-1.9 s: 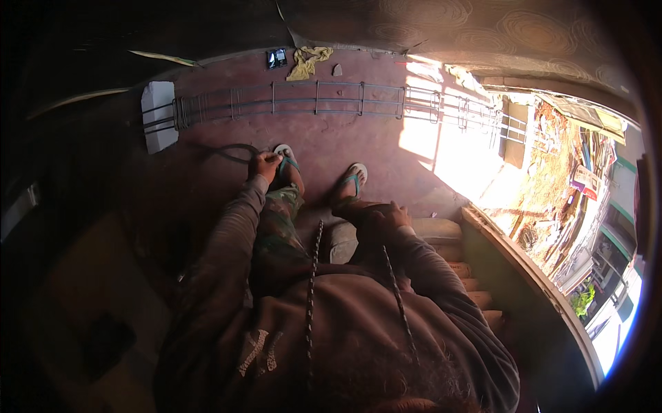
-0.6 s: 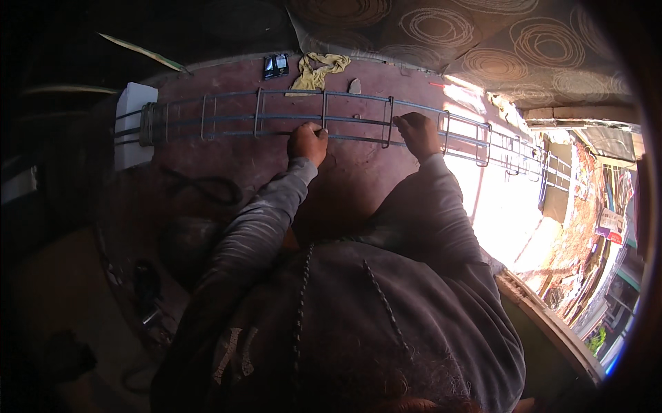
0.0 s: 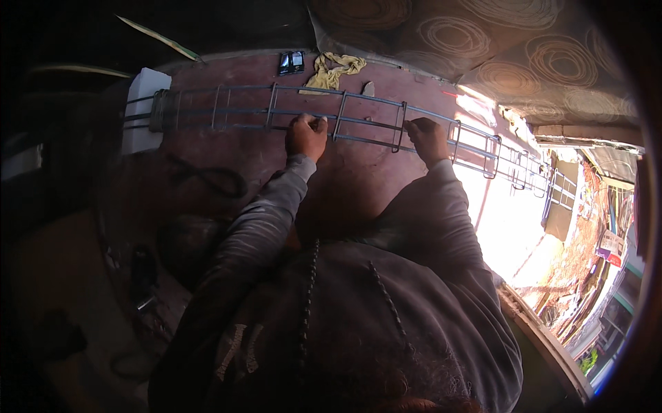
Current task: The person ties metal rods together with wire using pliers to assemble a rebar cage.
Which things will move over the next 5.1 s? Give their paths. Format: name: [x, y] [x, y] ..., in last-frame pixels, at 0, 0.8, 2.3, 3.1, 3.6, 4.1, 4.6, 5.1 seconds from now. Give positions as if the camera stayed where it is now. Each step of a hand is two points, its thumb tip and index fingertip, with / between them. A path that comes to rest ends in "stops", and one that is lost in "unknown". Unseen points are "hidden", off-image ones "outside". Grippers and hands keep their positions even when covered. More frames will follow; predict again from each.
bundle of dark tie wire: [208, 178] [208, 178] [208, 178] [211, 180] [200, 169] [97, 283] outside [149, 407]
left hand: [325, 121]/[317, 124] [270, 120]/[267, 121] [215, 117]/[213, 116] [261, 189]/[257, 190] [232, 176]/[221, 174] [159, 265]/[166, 250] outside/[237, 405] [174, 312]/[200, 334]
right hand: [407, 123]/[409, 127] [398, 120]/[403, 123] [396, 121]/[401, 125] [390, 143]/[393, 148] [356, 178]/[354, 177] [159, 284]/[181, 270] outside/[263, 403] [210, 383]/[191, 369]

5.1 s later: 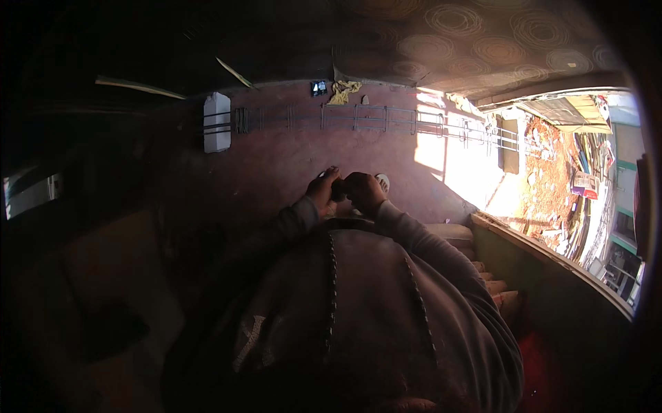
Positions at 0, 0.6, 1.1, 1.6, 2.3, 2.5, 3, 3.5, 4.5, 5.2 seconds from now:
bundle of dark tie wire: [337, 187] [319, 170] [289, 166] [256, 186] [265, 201] stops
single strand of tie wire: hidden hidden [323, 153] [335, 171] [345, 186] [349, 178] [332, 147] [365, 166] [362, 184] [325, 134]
left hand: [335, 168]/[342, 175] [322, 160]/[320, 172] [291, 161]/[288, 168] [242, 181]/[246, 183] [329, 158]/[339, 166] [344, 155]/[350, 156] [328, 130]/[332, 126] [365, 156]/[373, 153] [365, 169]/[372, 168] [180, 90]/[185, 89]
right hand: [345, 192]/[339, 189] [333, 185]/[335, 183] [340, 179]/[336, 183] [418, 176]/[409, 178] [353, 192]/[352, 188] [353, 194]/[352, 191] [388, 219]/[384, 219] [389, 176]/[389, 163] [379, 169]/[380, 152] [417, 175]/[412, 171]

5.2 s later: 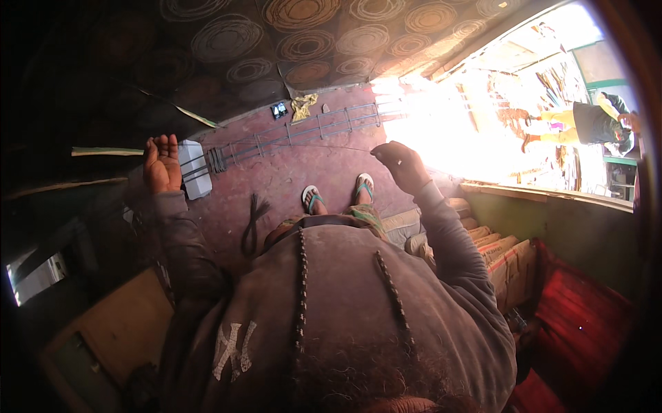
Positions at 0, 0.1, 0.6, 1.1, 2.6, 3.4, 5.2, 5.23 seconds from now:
single strand of tie wire: [284, 145] [283, 145] [296, 137] [315, 113] [271, 149] [290, 142] [247, 84] [247, 83]
left hand: [148, 142]/[153, 139] [133, 155]/[137, 153] [146, 155]/[150, 151] [279, 118]/[283, 110] [183, 123]/[188, 119] [185, 125]/[189, 121] [170, 66]/[175, 65] [171, 64]/[176, 64]
right hand: [382, 156]/[376, 153] [403, 155]/[395, 151] [442, 154]/[441, 153] [374, 125]/[359, 108] [361, 183]/[352, 179] [377, 155]/[375, 158] [323, 117]/[320, 117] [321, 116]/[318, 116]

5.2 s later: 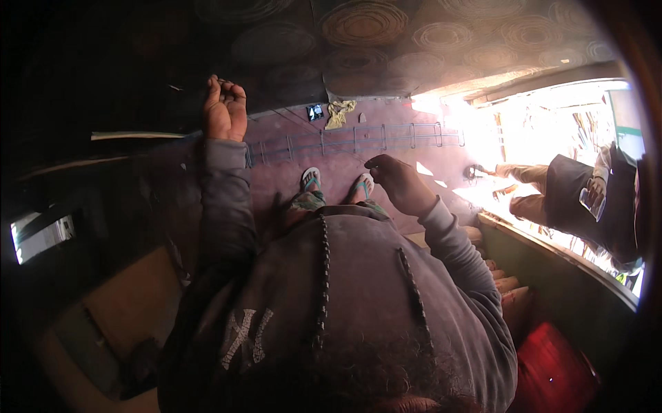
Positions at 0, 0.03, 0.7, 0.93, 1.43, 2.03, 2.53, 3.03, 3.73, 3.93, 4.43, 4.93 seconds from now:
single strand of tie wire: [300, 122] [299, 121] [303, 114] [272, 129] [275, 127] [355, 112] [417, 155] [473, 182] [484, 159] [499, 155] [506, 159] [483, 148]
left hand: [209, 79]/[215, 78] [211, 77]/[216, 77] [231, 66]/[237, 67] [223, 63]/[228, 64] [212, 63]/[219, 66] [266, 52]/[275, 56] [365, 46]/[372, 55] [445, 79]/[446, 91] [446, 79]/[446, 88] [453, 76]/[452, 84] [455, 85]/[453, 89] [440, 92]/[443, 98]
right hand: [375, 175]/[370, 171] [373, 173]/[368, 169] [371, 158]/[363, 154] [319, 183]/[311, 193] [325, 178]/[318, 186] [406, 171]/[394, 169] [451, 211]/[441, 210] [484, 240]/[475, 240] [504, 227]/[499, 225] [516, 217]/[515, 218] [537, 206]/[531, 216] [509, 185]/[509, 194]

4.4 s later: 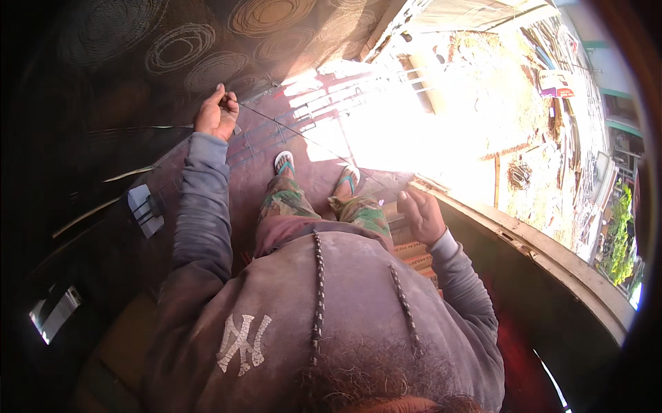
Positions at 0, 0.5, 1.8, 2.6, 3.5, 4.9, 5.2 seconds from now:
single strand of tie wire: [313, 141] [303, 131] [310, 116] [321, 136] [329, 150] [322, 126] [320, 122]
left hand: [221, 85]/[222, 90] [220, 98]/[227, 102] [299, 103]/[299, 103] [318, 127]/[313, 123] [311, 122]/[310, 121] [317, 122]/[313, 122] [319, 122]/[314, 122]
right hand: [401, 194]/[400, 209] [377, 160]/[381, 173] [318, 121]/[316, 116] [326, 149]/[326, 145] [321, 136]/[320, 134] [323, 128]/[324, 130] [324, 120]/[325, 119]

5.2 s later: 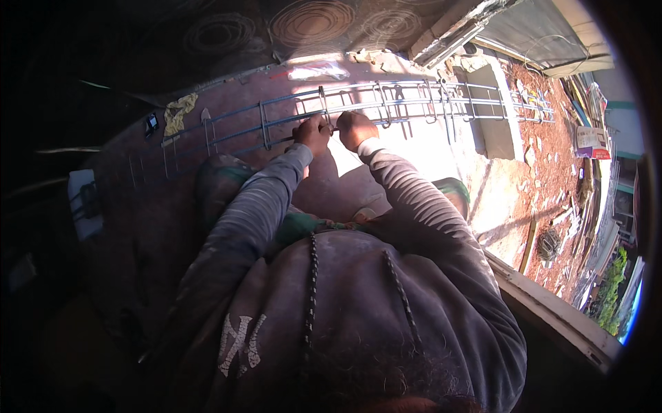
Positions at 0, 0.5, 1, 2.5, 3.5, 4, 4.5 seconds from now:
single strand of tie wire: [334, 129] [331, 129] [338, 131] [333, 133] [363, 172] [363, 166] [366, 164]
right hand: [343, 126]/[343, 125] [337, 127]/[338, 124] [343, 137]/[347, 129] [337, 134]/[338, 133] [345, 155]/[331, 146] [431, 116]/[446, 112] [449, 119]/[454, 114]

